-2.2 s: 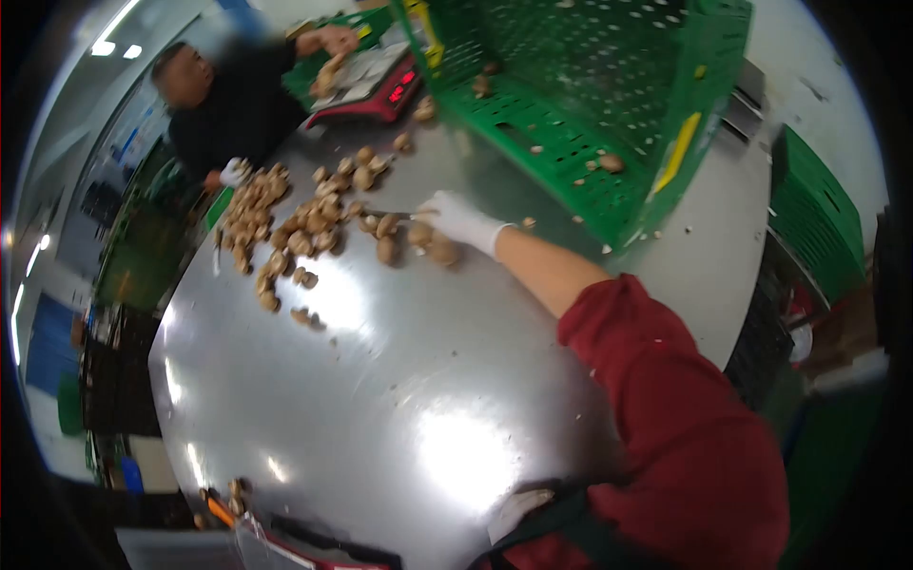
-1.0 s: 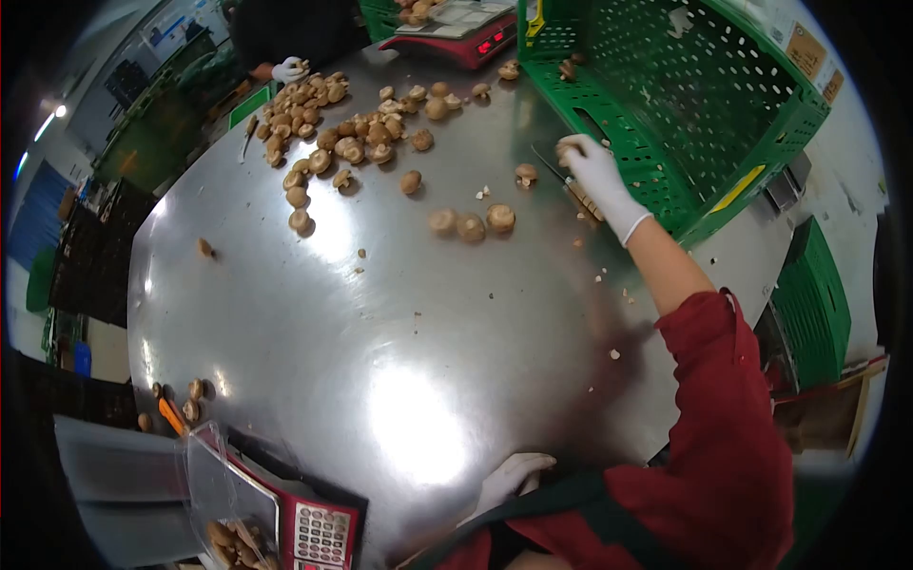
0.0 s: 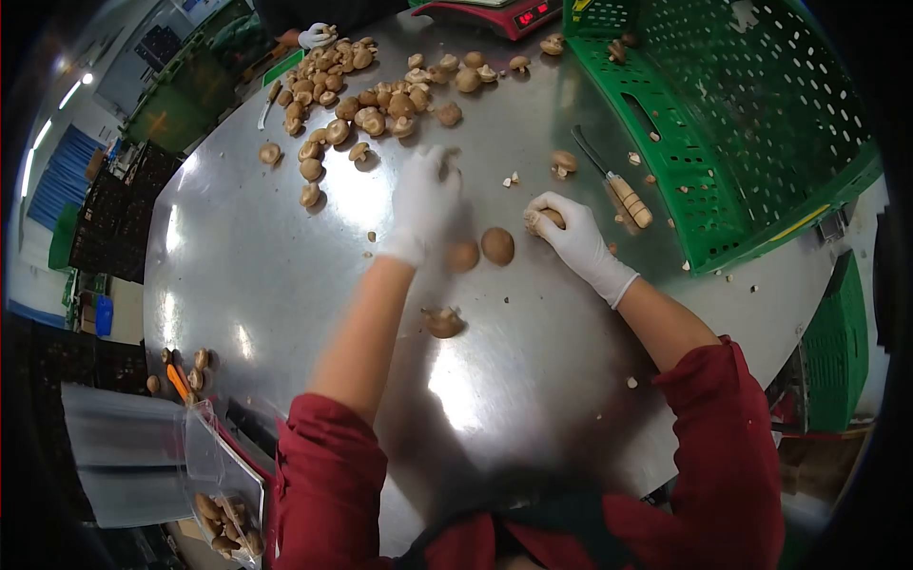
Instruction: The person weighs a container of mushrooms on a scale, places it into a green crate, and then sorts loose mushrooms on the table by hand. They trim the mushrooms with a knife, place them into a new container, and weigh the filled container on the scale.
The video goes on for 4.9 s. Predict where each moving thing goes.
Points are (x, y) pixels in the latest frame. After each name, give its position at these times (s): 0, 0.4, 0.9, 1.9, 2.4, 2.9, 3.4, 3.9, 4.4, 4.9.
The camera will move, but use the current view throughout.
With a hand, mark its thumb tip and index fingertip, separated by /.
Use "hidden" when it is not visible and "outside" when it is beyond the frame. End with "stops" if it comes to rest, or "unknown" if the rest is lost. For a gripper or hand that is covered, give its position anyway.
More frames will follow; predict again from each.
large brown mushroom: (545, 219) (542, 220) (547, 219) (504, 309) (451, 394) (194, 497) (207, 502) (217, 506) stops
long-stemmed brown mushroom: (444, 322) (444, 322) (444, 322) (425, 348) (371, 460) (180, 555) (194, 521) (220, 536) (220, 536) (207, 536)
brown mushroom: (498, 245) (498, 245) (498, 245) (559, 354) (500, 447) (230, 538) hidden hidden hidden hidden
small dark brown mushroom: (448, 168) (453, 197) (462, 179) stops
left hand: (455, 175)/(459, 160) (446, 153)/(444, 148) (435, 196)/(435, 168) (388, 328)/(447, 320) (339, 451)/(388, 431) (194, 549)/(172, 541) (186, 522)/(180, 502) (164, 562)/(162, 529) (185, 553)/(182, 532) (212, 558)/(197, 539)
right hand: (529, 218)/(531, 221) (529, 212)/(530, 220) (540, 215)/(529, 212) (523, 283)/(485, 309) (460, 380)/(425, 401) (178, 526)/(181, 490) (206, 534)/(188, 517) (246, 470)/(233, 456) (217, 539)/(185, 525) (211, 542)/(195, 529)

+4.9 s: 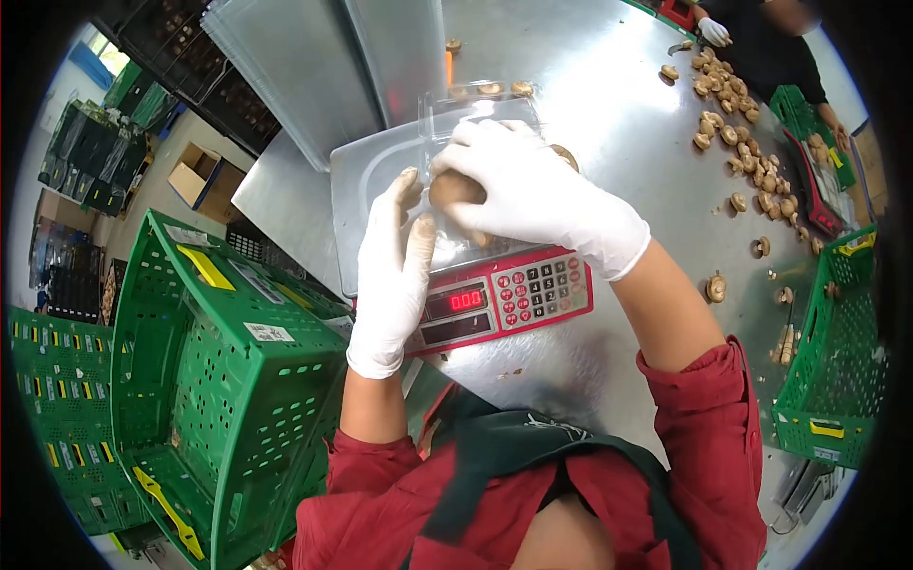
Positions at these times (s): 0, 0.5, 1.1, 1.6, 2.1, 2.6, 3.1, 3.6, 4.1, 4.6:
clear plastic clamshell container: (492, 171) (504, 181) (497, 171) (495, 178) (515, 211) (447, 388) (149, 347) (196, 345) stops
large brown mushroom: (531, 190) (531, 190) (531, 190) (549, 158) (578, 196) hidden hidden hidden hidden hidden
long-stemmed brown mushroom: (454, 192) (478, 215) (478, 215) hidden hidden hidden hidden hidden hidden hidden
left hand: (431, 216)/(417, 176) (459, 222)/(455, 170) (436, 118)/(413, 91) (426, 236)/(430, 180) (484, 286)/(410, 212) (328, 494)/(319, 336) (125, 383)/(135, 368) (145, 145)/(145, 108) (798, 451)/(815, 454) (776, 489)/(793, 475)
right hand: (459, 203)/(450, 168) (553, 209)/(542, 167) (606, 224)/(600, 193) (594, 183)/(570, 173) (614, 250)/(604, 215) (586, 353)/(544, 280) (643, 257)/(605, 224) (720, 361)/(720, 344) (704, 464)/(717, 452) (703, 469)/(714, 460)

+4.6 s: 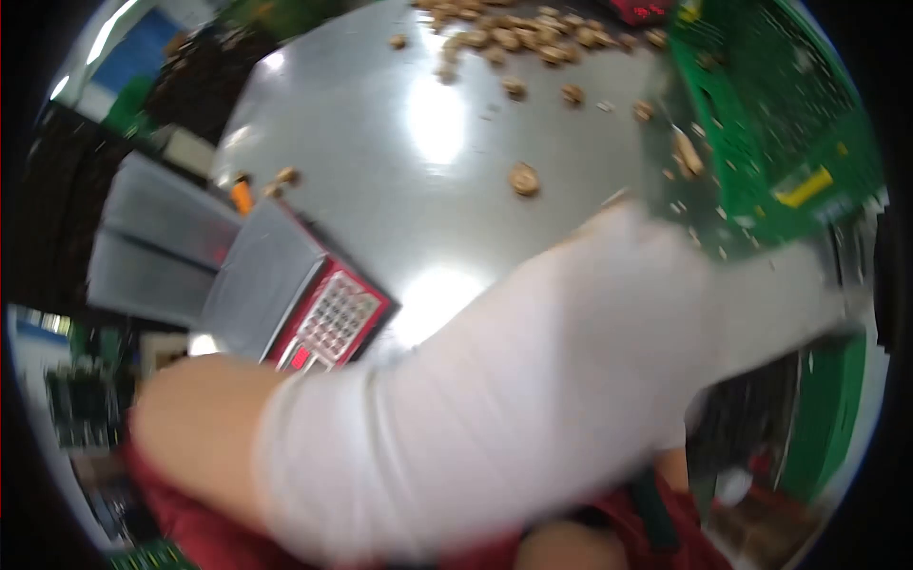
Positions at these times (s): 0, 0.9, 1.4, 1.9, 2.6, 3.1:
left hand: (626, 388)/(660, 345) (432, 386)/(446, 355) (428, 375)/(441, 353) (427, 381)/(442, 357) (406, 405)/(399, 376) (413, 544)/(411, 537)
right hand: (672, 346)/(680, 328) (679, 299)/(691, 277) (681, 304)/(692, 283) (683, 307)/(692, 286) (685, 309)/(691, 280) (687, 276)/(689, 254)

